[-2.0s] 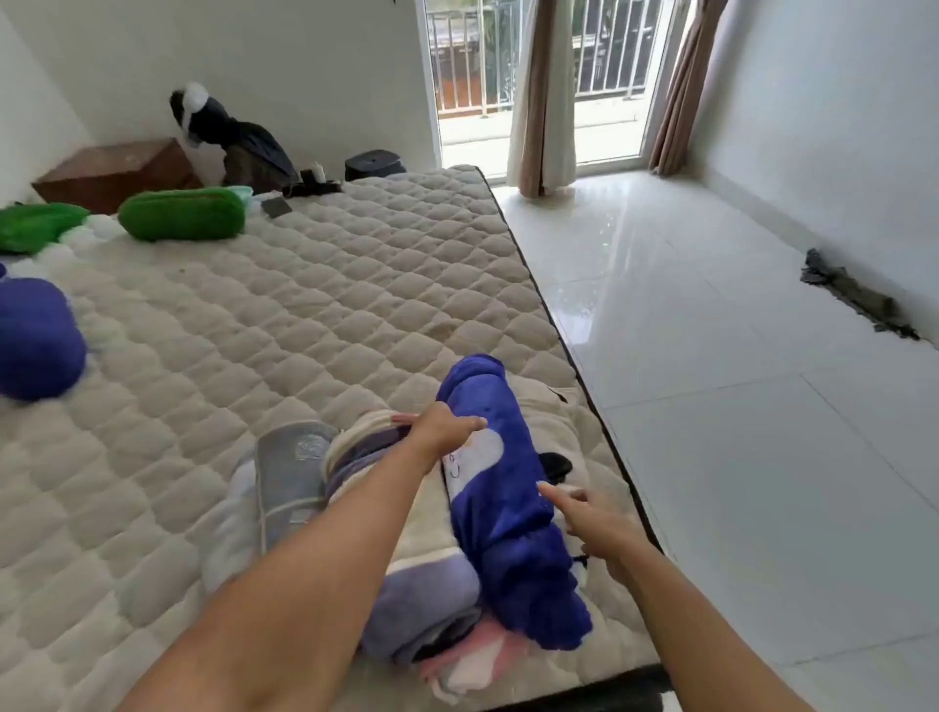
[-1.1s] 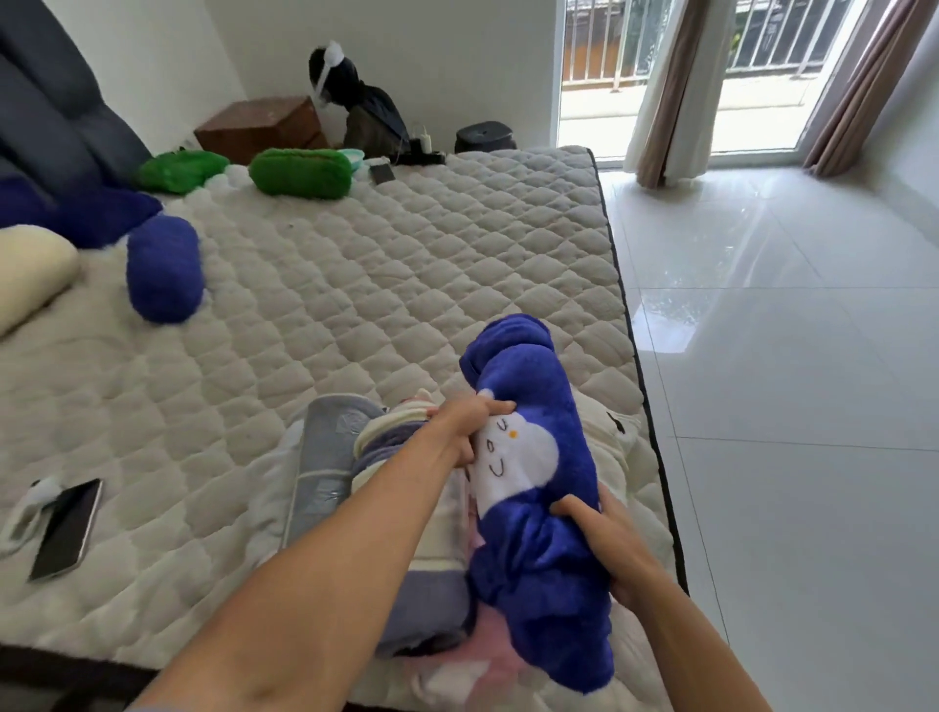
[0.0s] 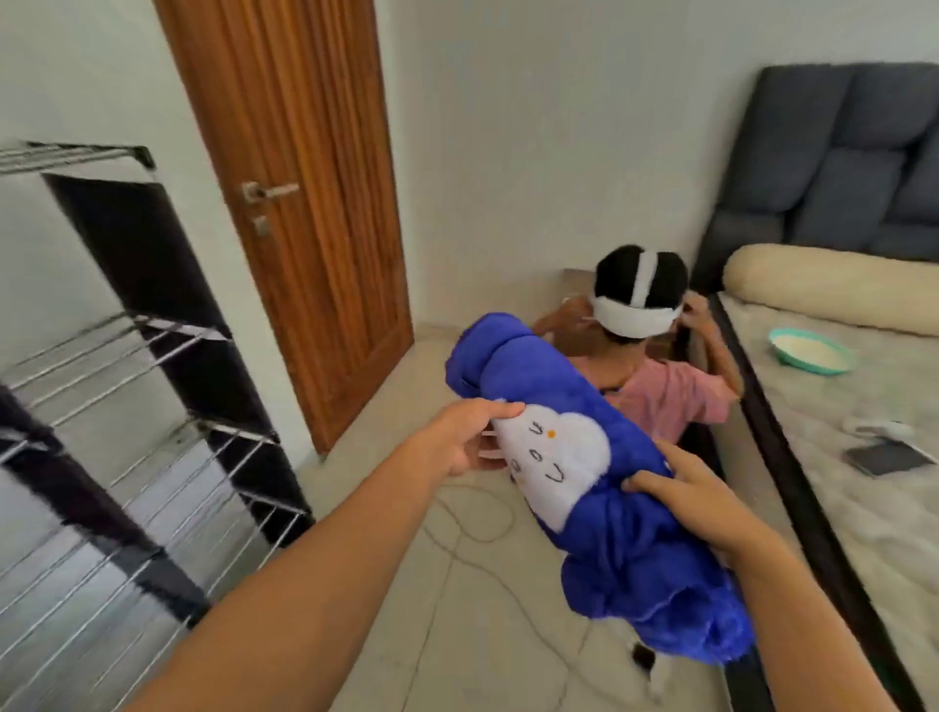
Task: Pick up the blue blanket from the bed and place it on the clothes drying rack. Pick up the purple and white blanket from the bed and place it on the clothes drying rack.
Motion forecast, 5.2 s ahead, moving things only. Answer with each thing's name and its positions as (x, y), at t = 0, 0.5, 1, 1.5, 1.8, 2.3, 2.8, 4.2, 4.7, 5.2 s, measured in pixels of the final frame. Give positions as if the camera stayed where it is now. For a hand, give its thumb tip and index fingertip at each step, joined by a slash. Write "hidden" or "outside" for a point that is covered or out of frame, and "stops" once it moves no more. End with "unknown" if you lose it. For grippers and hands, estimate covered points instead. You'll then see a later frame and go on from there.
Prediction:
blue blanket with cloud face: (594, 492) (324, 374) (181, 329) (154, 339) (161, 331) (180, 330) stops
purple and white blanket: outside outside outside outside outside outside outside outside outside (645, 497)
left hand: (528, 411)/(520, 409) (243, 332)/(241, 332) (94, 273)/(93, 277) (77, 304)/(74, 318) (99, 276)/(66, 272) (392, 333)/(392, 338) (883, 608)/(868, 612) outside outside (602, 411)/(588, 413)
right hand: (620, 488)/(611, 460) (343, 354)/(333, 341) (189, 291)/(194, 279) (159, 292)/(167, 278) (171, 294)/(190, 286) (436, 363)/(455, 359) outside outside outside (742, 559)/(716, 554)

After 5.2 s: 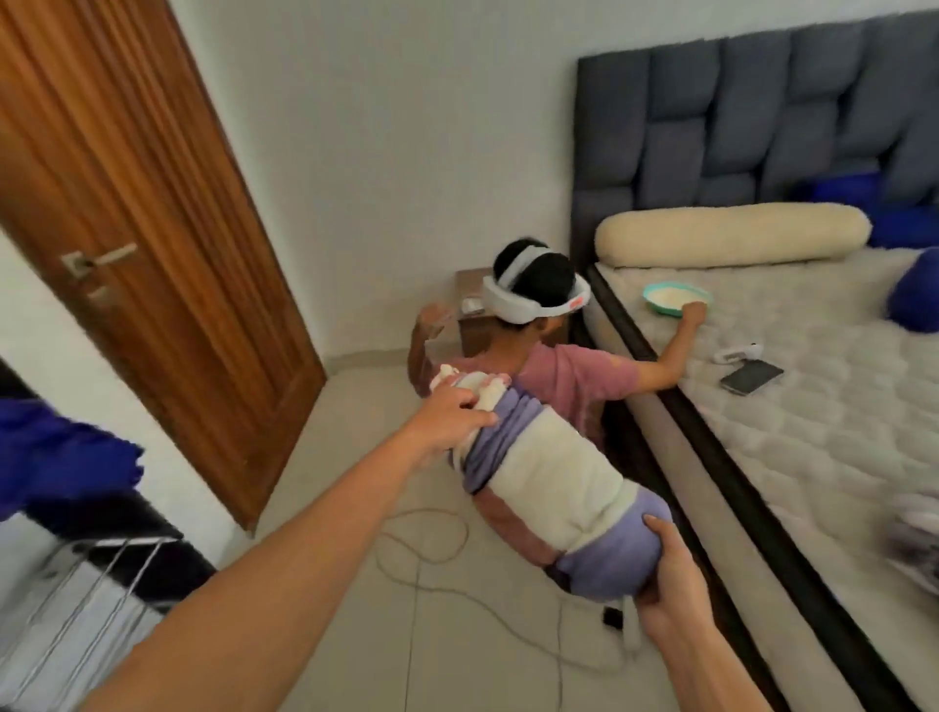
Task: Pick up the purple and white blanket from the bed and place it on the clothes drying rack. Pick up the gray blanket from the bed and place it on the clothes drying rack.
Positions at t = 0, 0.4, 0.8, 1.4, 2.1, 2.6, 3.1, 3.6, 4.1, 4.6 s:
purple and white blanket: (555, 487) (150, 504) outside outside outside stops
gray blanket with white lines: (918, 529) (918, 529) (918, 529) (918, 529) (918, 529) (918, 529) (918, 529) outside outside outside
left hand: (497, 415)/(486, 421) (82, 455)/(56, 467) outside outside outside (347, 480)/(351, 474) (763, 506)/(753, 506) outside outside outside
right hand: (649, 519)/(630, 518) (319, 478)/(323, 497) (20, 480)/(18, 500) outside (7, 526)/outside (468, 518)/(463, 517) (935, 639)/(919, 626) outside outside outside

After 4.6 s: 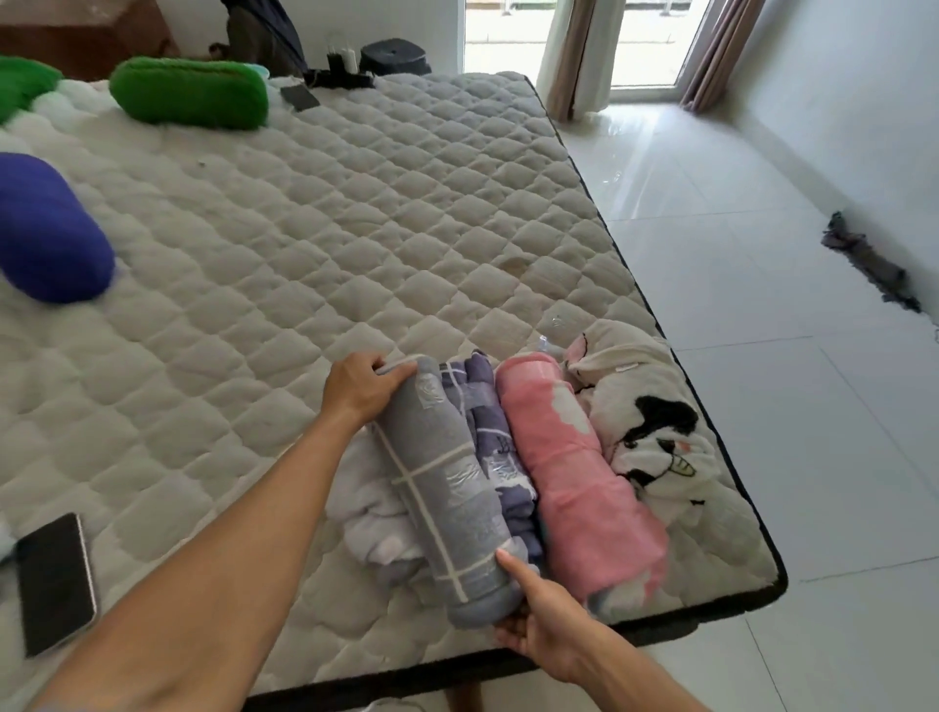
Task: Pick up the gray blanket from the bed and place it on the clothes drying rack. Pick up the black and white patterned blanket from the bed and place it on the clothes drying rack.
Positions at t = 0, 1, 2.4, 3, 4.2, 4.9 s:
gray blanket with white lines: (445, 487) outside hidden hidden hidden hidden
right hand: (489, 553)/(481, 575) outside unknown

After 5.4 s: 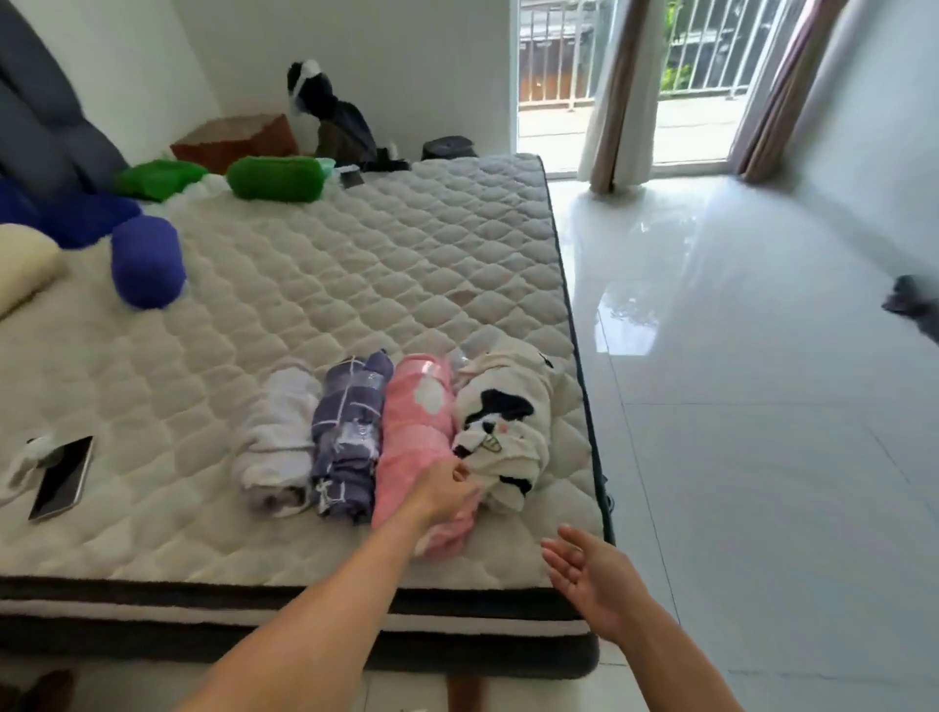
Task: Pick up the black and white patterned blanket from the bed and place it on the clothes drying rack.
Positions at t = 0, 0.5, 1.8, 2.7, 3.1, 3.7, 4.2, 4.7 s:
black and white cow-patterned blanket: (503, 418) (505, 417) (524, 450) hidden hidden hidden hidden hidden
left hand: (482, 487)/(477, 492) (481, 368)/(469, 359) (488, 399)/(481, 393) unknown
right hand: (564, 535)/(552, 532) (510, 441)/(497, 460) (593, 493)/(595, 495) outside unknown

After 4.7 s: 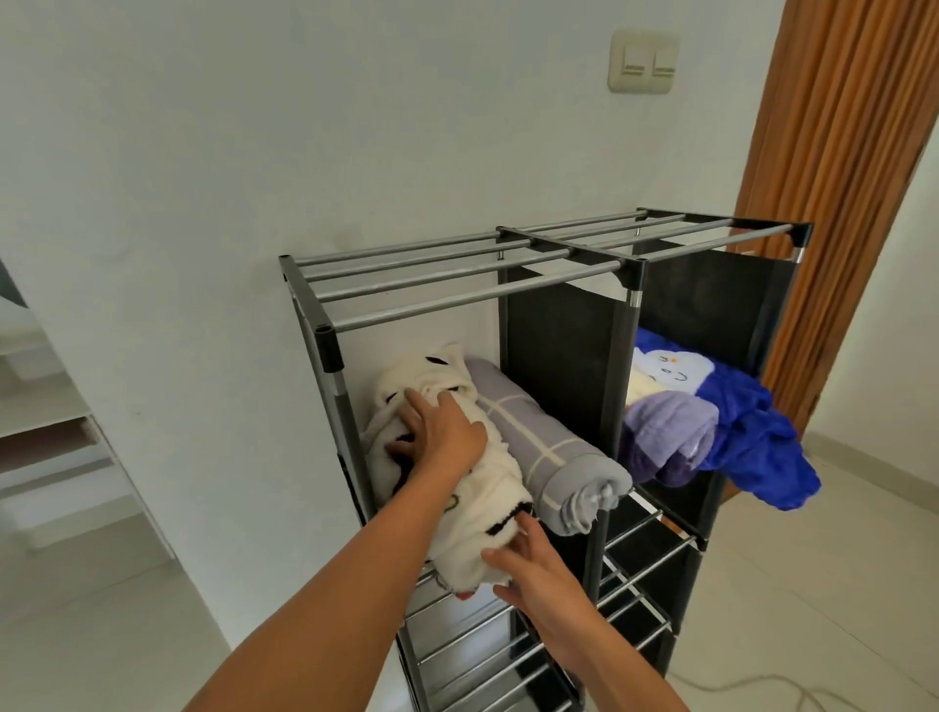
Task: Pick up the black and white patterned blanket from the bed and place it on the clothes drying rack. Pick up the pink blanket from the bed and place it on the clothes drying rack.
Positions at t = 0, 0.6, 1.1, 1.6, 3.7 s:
black and white cow-patterned blanket: (452, 467) (511, 546) hidden hidden hidden
left hand: (474, 420)/(447, 396) outside unknown
right hand: (483, 549)/(499, 506) outside unknown

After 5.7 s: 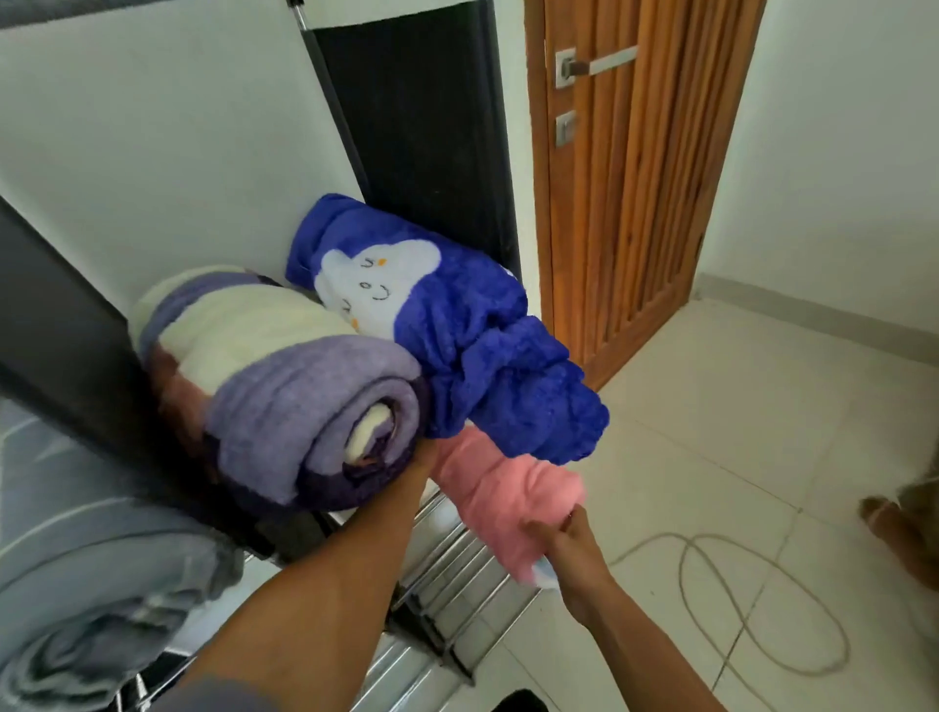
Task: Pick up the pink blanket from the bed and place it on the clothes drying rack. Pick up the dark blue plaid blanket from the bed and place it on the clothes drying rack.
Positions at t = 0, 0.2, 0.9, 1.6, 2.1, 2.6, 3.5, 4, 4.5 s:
pink blanket: (499, 496) (504, 500) (481, 466) stops
right hand: (519, 524)/(539, 495) (514, 528)/(526, 497) outside/(849, 700) unknown

